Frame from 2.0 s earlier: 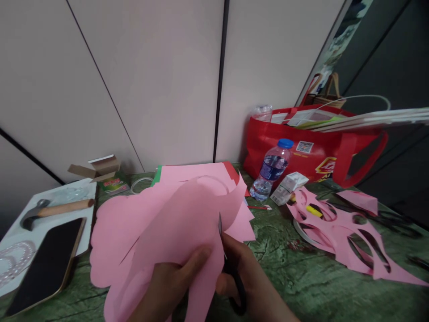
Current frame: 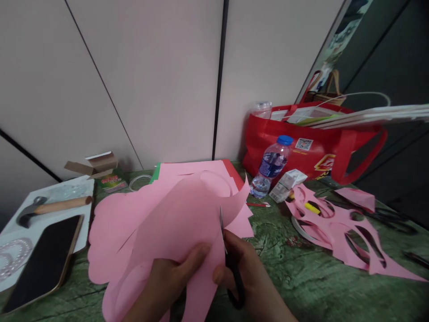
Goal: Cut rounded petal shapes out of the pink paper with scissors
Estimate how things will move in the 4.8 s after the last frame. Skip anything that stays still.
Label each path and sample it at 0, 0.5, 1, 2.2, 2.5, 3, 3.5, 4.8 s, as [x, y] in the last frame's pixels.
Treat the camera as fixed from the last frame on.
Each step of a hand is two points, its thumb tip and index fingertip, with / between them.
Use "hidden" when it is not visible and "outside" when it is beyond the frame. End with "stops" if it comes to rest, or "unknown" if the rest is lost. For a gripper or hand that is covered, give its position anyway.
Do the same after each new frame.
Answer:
left hand: [203, 242]/[204, 255] [199, 238]/[198, 241] [199, 239]/[198, 244] [197, 238]/[197, 238] [194, 237]/[192, 236] [189, 235]/[186, 226] [187, 229]/[184, 237] [185, 234]/[179, 233]
right hand: [214, 279]/[210, 253] [213, 277]/[210, 256] [215, 284]/[210, 249] [210, 279]/[207, 258] [210, 281]/[211, 262] [204, 284]/[208, 263] [198, 276]/[208, 263] [211, 280]/[212, 263]

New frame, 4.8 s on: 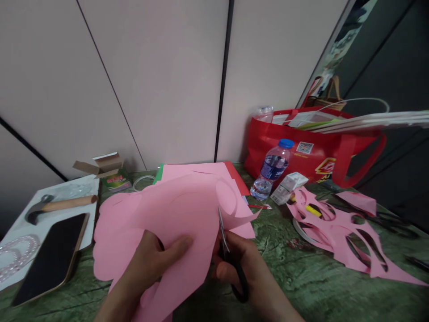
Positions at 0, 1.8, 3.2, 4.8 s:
left hand: [190, 231]/[184, 230] [192, 227]/[198, 235] [197, 230]/[173, 216] [195, 233]/[177, 216]
right hand: [217, 273]/[216, 260] [199, 267]/[212, 264] [211, 264]/[217, 252] [205, 262]/[214, 256]

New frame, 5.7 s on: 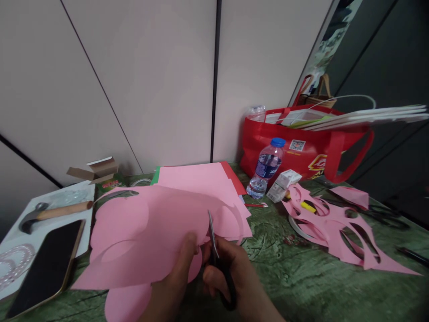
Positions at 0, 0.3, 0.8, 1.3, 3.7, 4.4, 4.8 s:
pink paper sheet with traced petal outline: [170, 228] [176, 227] [177, 227] [179, 224] [185, 221] [184, 218] [184, 215]
left hand: [191, 232]/[190, 250] [193, 236]/[190, 250] [193, 235]/[188, 246] [191, 236]/[185, 243] [193, 235]/[192, 246] [191, 235]/[190, 258] [191, 234]/[189, 255]

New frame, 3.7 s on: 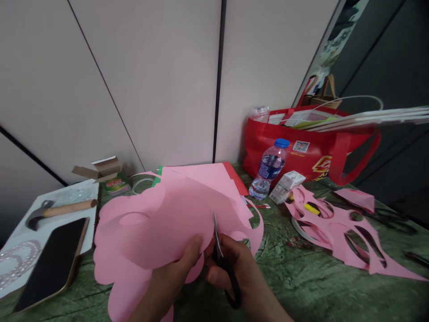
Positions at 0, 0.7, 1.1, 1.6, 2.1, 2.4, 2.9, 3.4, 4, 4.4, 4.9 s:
pink paper sheet with traced petal outline: [188, 220] [187, 217] [187, 215] [184, 218] [180, 217] [189, 209] [189, 212] [187, 215] [187, 213] [190, 211] [194, 209]
left hand: [196, 235]/[194, 245] [195, 234]/[193, 258] [194, 234]/[192, 254] [195, 230]/[188, 263] [193, 231]/[189, 261] [197, 236]/[190, 265] [198, 237]/[193, 264] [198, 238]/[192, 266] [196, 237]/[189, 264] [194, 236]/[186, 261] [191, 232]/[184, 250]
right hand: [200, 282]/[209, 261] [198, 275]/[207, 262] [200, 273]/[207, 264] [197, 277]/[208, 268] [193, 280]/[203, 261] [197, 284]/[206, 266] [199, 286]/[209, 261] [199, 285]/[210, 263] [198, 288]/[210, 266] [198, 281]/[208, 265] [197, 278]/[207, 267]

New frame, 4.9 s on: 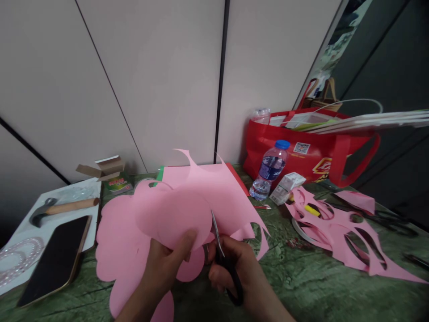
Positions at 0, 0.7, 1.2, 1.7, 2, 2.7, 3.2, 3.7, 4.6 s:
pink paper sheet with traced petal outline: [196, 207] [197, 213] [196, 212] [196, 214] [196, 214] [195, 213] [197, 213] stops
left hand: [193, 229]/[186, 247] [199, 233]/[191, 230] [199, 232]/[191, 235] [196, 232]/[189, 224] [196, 231]/[187, 230] [194, 228]/[193, 229] [201, 231]/[197, 229] [205, 236]/[204, 231] [203, 236]/[196, 225]
right hand: [198, 274]/[208, 264] [199, 282]/[209, 261] [202, 279]/[208, 259] [204, 276]/[209, 261] [202, 275]/[210, 262] [198, 276]/[210, 263] [198, 274]/[207, 261] [204, 275]/[206, 254] [203, 273]/[211, 259]

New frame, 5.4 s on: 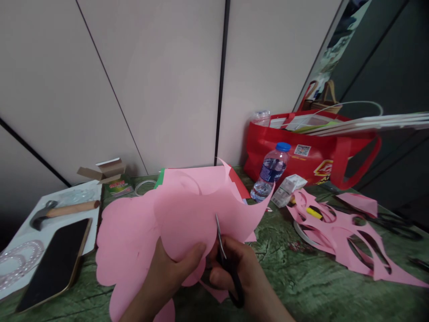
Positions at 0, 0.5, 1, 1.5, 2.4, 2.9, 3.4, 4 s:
left hand: [202, 239]/[195, 232] [199, 237]/[192, 231] [196, 235]/[195, 232] [196, 232]/[193, 247] [208, 240]/[209, 245] [207, 241]/[203, 238] [203, 240]/[198, 237] [202, 239]/[197, 237]

